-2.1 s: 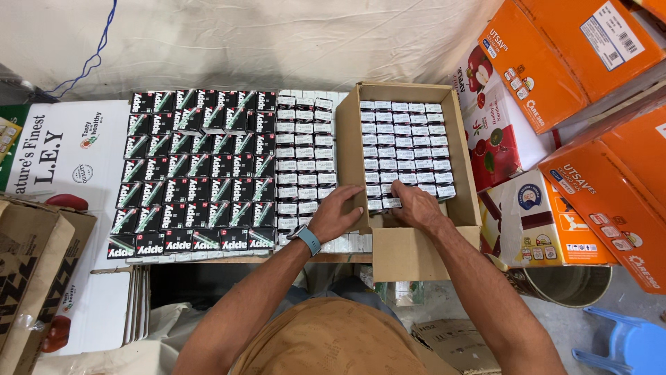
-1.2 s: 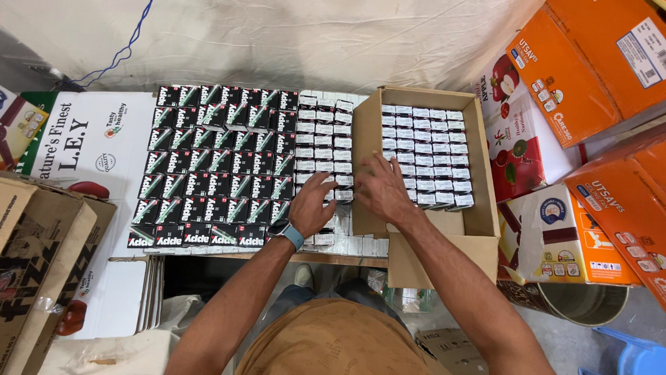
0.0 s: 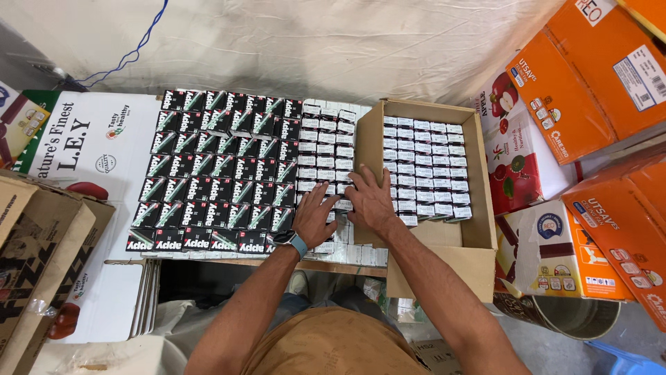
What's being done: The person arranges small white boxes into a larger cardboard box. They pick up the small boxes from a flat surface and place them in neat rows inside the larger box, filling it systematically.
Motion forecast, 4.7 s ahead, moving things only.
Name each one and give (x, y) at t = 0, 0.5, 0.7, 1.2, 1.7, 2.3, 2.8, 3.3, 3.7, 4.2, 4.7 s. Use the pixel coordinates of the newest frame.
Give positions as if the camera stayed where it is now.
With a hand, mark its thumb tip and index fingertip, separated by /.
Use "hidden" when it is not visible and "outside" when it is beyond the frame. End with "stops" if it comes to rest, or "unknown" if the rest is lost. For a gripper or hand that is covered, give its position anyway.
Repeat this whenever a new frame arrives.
small white-topped black drink carton: (343, 205) (404, 183) (436, 193) (438, 214) (430, 219) stops
small white-topped black drink carton: (342, 189) (342, 189) (342, 189) (342, 189) (342, 189) (342, 189) (342, 189) (342, 189) (345, 191) (359, 186) (439, 189)
left hand: (334, 221)/(339, 197) (372, 198)/(368, 172) (392, 213)/(388, 182) (398, 224)/(390, 183) (398, 225)/(390, 184) (399, 225)/(390, 183) (362, 209)/(364, 186) (341, 208)/(335, 169) (343, 213)/(333, 172) (346, 196)/(346, 174) (407, 194)/(406, 176)
right hand: (350, 213)/(349, 197) (410, 196)/(411, 169) (444, 204)/(443, 178) (446, 225)/(440, 204) (435, 228)/(433, 214) (432, 233)/(431, 209) (413, 197)/(417, 187) (354, 197)/(353, 180) (354, 196)/(353, 179) (364, 199)/(370, 181) (450, 199)/(444, 176)

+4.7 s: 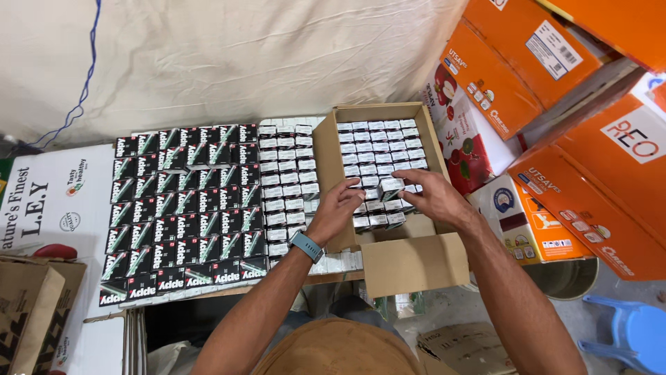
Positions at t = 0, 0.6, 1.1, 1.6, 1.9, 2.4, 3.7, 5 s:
small white-topped black drink carton: (391, 186) (416, 212) (413, 212) stops
small white-topped black drink carton: (310, 190) (310, 190) (310, 190) (310, 190) (310, 190) (310, 190) (318, 186) (434, 209)
left hand: (361, 197)/(360, 180) (380, 216)/(384, 211) (376, 217)/(379, 217) (356, 199)/(360, 190) (315, 198)/(318, 189) (311, 216)/(301, 188) (317, 199)/(314, 176) (429, 221)/(427, 208)
right hand: (402, 194)/(393, 173) (426, 218)/(415, 203) (422, 221)/(414, 205) (427, 221)/(417, 204) (388, 195)/(388, 189) (320, 196)/(317, 185) (322, 195)/(326, 180) (444, 217)/(440, 215)

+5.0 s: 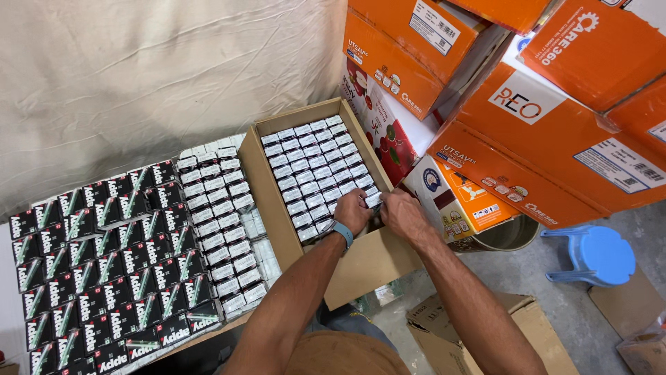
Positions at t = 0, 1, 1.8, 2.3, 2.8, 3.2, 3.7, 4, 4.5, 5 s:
small white-topped black drink carton: (374, 200) (341, 190) (370, 209) stops
small white-topped black drink carton: (243, 202) (243, 202) (243, 202) (243, 202) (238, 205) (250, 202) (301, 226) (306, 241) (305, 244) (306, 248)
left hand: (370, 214)/(366, 201) (336, 202)/(336, 188) (226, 242)/(221, 227) (244, 233)/(229, 210) (239, 232)/(224, 210) (241, 220)/(227, 199) (283, 232)/(282, 210) (293, 246)/(295, 227) (286, 255)/(277, 219) (287, 255)/(278, 221)
right hand: (381, 208)/(379, 206) (344, 194)/(337, 183) (249, 215)/(243, 206) (247, 210)/(242, 196) (236, 215)/(240, 197) (246, 209)/(242, 186) (309, 237)/(296, 215) (311, 253)/(300, 234) (313, 253)/(299, 237) (315, 256)/(298, 236)

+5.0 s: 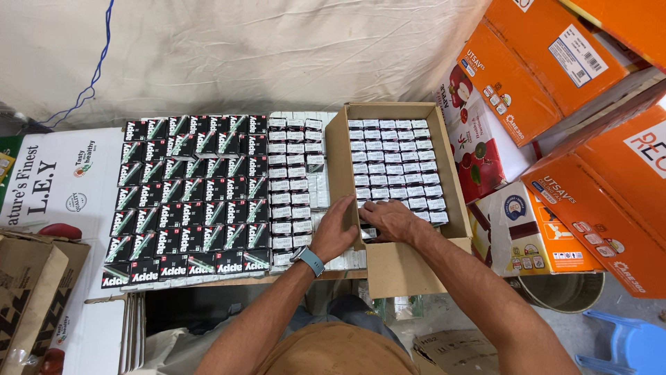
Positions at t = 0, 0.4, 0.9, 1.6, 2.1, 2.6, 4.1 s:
small white-topped black drink carton: (315, 160) (315, 160) (315, 160) (315, 160) (315, 160) (315, 160) (341, 165)
left hand: (354, 231)/(354, 198) (354, 229)/(353, 196) (354, 228)/(353, 194) (353, 226)/(352, 193) (346, 216)/(343, 186) (315, 200)/(310, 175) (327, 181)/(324, 162)
right hand: (375, 242)/(364, 218) (377, 242)/(365, 217) (376, 240)/(367, 220) (369, 237)/(380, 233) (365, 198)/(373, 198) (328, 174)/(334, 172) (344, 171)/(342, 150)

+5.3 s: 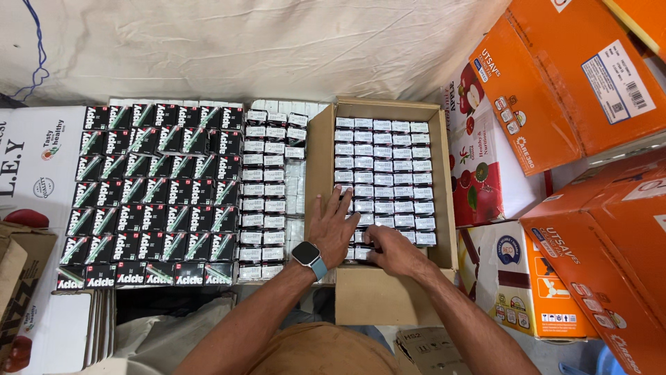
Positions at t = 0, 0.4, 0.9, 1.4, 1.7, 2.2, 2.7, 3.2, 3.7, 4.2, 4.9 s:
small white-topped black drink carton: (295, 152) (295, 152) (295, 152) (295, 152) (295, 152) (295, 152) (287, 152) (302, 174) (388, 244) (384, 260) (384, 253)
left hand: (344, 235)/(357, 217) (341, 236)/(355, 215) (343, 237)/(360, 212) (345, 232)/(361, 213) (340, 228)/(348, 210) (279, 184)/(277, 167) (244, 172)/(256, 165) (280, 189)/(288, 182) (345, 230)/(352, 225) (366, 263)/(382, 249) (366, 253)/(383, 238)
right hand: (368, 256)/(368, 245) (367, 248)/(374, 251) (369, 258)/(379, 255) (368, 257)/(379, 252) (373, 243)/(384, 242) (306, 180)/(305, 160) (301, 161)/(296, 149) (306, 186)/(312, 165) (389, 262)/(401, 241) (382, 255)/(399, 251) (388, 248)/(397, 245)

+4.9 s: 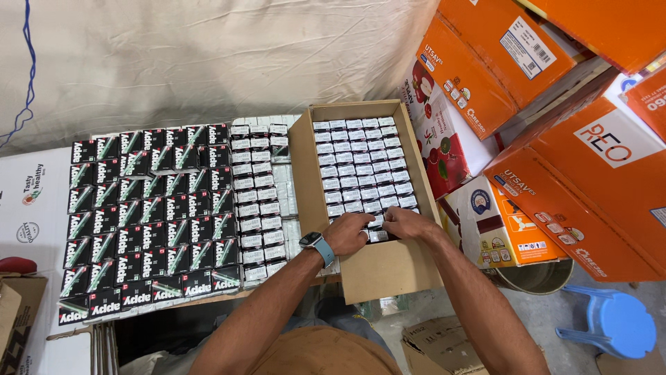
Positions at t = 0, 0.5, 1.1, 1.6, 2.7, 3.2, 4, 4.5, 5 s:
small white-topped black drink carton: (279, 142) (279, 142) (279, 142) (277, 142) (318, 160) (399, 211) (395, 230) (393, 231) hidden
left hand: (363, 233)/(375, 219) (363, 237)/(360, 234) (300, 184)/(303, 172) (256, 145)/(273, 155) (300, 154)/(307, 154) (389, 199)/(390, 204) (389, 204)/(387, 217) (379, 207)/(381, 205) (280, 174)/(280, 165)
right hand: (381, 227)/(388, 225) (382, 223)/(375, 216) (320, 169)/(317, 158) (281, 144)/(278, 135) (319, 159)/(318, 147) (399, 217)/(396, 204) (406, 230)/(405, 225) (392, 218)/(393, 212) (304, 157)/(301, 149)

